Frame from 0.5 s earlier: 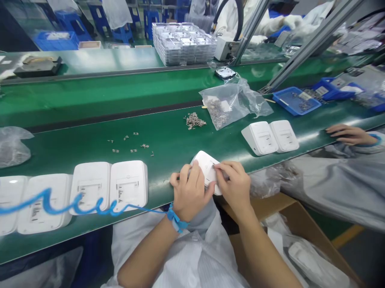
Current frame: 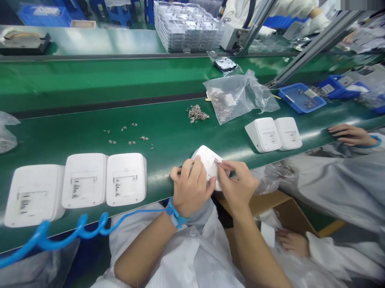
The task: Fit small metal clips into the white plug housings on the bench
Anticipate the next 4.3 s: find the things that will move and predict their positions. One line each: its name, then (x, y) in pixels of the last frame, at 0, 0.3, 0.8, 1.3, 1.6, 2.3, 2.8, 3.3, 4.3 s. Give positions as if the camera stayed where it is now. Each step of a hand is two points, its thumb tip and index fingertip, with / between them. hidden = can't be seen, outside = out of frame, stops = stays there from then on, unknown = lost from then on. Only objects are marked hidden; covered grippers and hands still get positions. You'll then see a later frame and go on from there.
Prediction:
white plug housing: (208, 166) (208, 166) (208, 167) (196, 156) (199, 163) (199, 163) (202, 162) (204, 165) (199, 171)
left hand: (212, 176)/(207, 166) (211, 176)/(205, 165) (211, 177)/(205, 165) (193, 170)/(191, 154) (189, 173)/(192, 156) (190, 172)/(192, 159) stops
right hand: (223, 165)/(222, 164) (220, 168)/(225, 165) (222, 166)/(221, 157) (200, 154)/(202, 154) (149, 145)/(152, 146) (201, 110)/(197, 112) (187, 111)/(185, 112) (199, 136)/(192, 137) (197, 160)/(198, 164)

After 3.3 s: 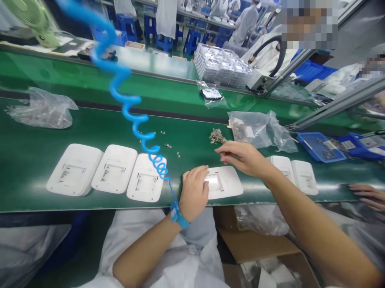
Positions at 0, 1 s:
right hand: (222, 155)/(215, 154) (214, 176)/(214, 180)

